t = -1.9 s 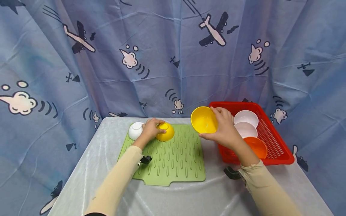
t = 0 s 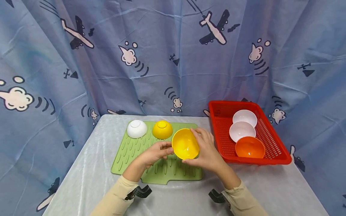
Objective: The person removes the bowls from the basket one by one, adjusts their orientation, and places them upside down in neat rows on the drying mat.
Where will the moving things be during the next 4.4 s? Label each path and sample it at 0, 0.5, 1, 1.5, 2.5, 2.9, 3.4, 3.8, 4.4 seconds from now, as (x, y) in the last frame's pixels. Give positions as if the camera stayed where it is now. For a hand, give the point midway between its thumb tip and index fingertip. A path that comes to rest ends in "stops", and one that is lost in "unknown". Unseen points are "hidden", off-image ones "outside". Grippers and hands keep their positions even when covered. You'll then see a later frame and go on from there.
yellow bowl: (185, 144) (184, 144) (181, 139) (182, 141) (181, 141) (180, 143) (183, 136) (185, 132) (186, 129)
left hand: (181, 146) (181, 146) (180, 142) (181, 145) (179, 142) (178, 143) (181, 136) (184, 130) (186, 128)
right hand: (192, 145) (191, 145) (197, 137) (194, 140) (193, 141) (192, 143) (195, 138) (196, 133) (197, 130)

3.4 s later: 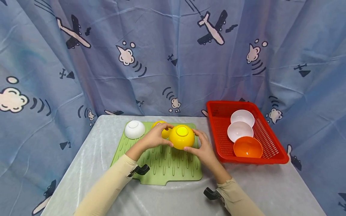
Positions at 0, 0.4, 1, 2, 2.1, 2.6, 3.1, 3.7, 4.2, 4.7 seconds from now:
yellow bowl: (182, 137) (183, 132) (184, 129) (185, 132) stops
left hand: (179, 136) (183, 130) (184, 128) (185, 130) (185, 130) (191, 125) stops
right hand: (193, 138) (195, 134) (196, 130) (196, 132) (197, 133) (195, 132) (195, 132) (194, 133) (192, 138) (221, 144)

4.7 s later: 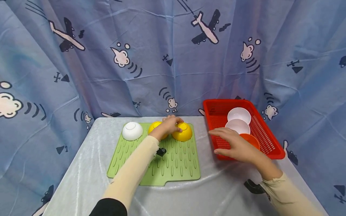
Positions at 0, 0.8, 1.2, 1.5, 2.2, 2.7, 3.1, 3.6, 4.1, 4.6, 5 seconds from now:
orange bowl: (251, 142) (245, 145) (249, 143) (248, 143) (246, 144) (244, 144) (243, 138) (235, 132) (223, 134) (209, 137) (195, 143)
left hand: (189, 126) (189, 127) (189, 126) (189, 126) (189, 126) (189, 126) (189, 126) (188, 126) (188, 127) (188, 137) (186, 144)
right hand: (217, 142) (252, 144) (255, 143) (254, 143) (251, 144) (249, 144) (248, 137) (240, 132) (228, 134) (214, 136) (200, 143)

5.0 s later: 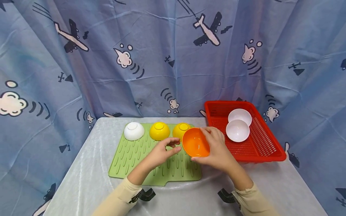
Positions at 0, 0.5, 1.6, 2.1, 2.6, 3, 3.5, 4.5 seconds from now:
orange bowl: (196, 143) (189, 148) (186, 146) (182, 143) (185, 145) (186, 143) (184, 143) (158, 149)
left hand: (187, 144) (185, 151) (183, 146) (183, 147) (185, 149) (183, 144) (182, 143) (157, 148)
right hand: (201, 143) (194, 148) (192, 146) (199, 140) (196, 143) (197, 141) (195, 142) (168, 149)

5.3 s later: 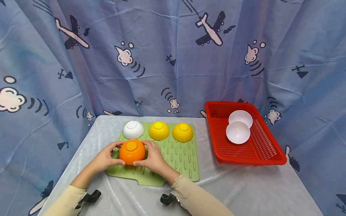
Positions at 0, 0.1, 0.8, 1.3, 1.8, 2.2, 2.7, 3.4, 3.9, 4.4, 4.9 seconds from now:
orange bowl: (132, 152) (131, 152) (125, 154) stops
left hand: (132, 152) (131, 152) (126, 154) (126, 152) (132, 147) stops
right hand: (144, 152) (142, 151) (136, 153) (136, 153) (136, 153) (138, 154) (171, 135) (220, 124) (241, 126) (242, 129) (237, 131)

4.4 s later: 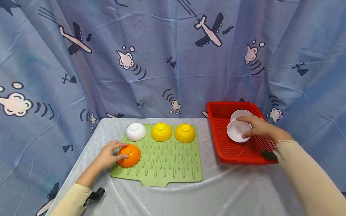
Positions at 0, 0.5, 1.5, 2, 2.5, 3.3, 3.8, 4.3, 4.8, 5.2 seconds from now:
white bowl: (239, 131) (232, 131) (227, 129) (231, 121) (230, 118) (205, 132) (191, 143) (187, 147) stops
left hand: (135, 150) (134, 150) (134, 150) (134, 150) (135, 150) (135, 150) (135, 148) (153, 138) (177, 142) (182, 146)
right hand: (244, 128) (239, 130) (232, 128) (236, 120) (236, 118) (213, 133) (199, 143) (194, 148) stops

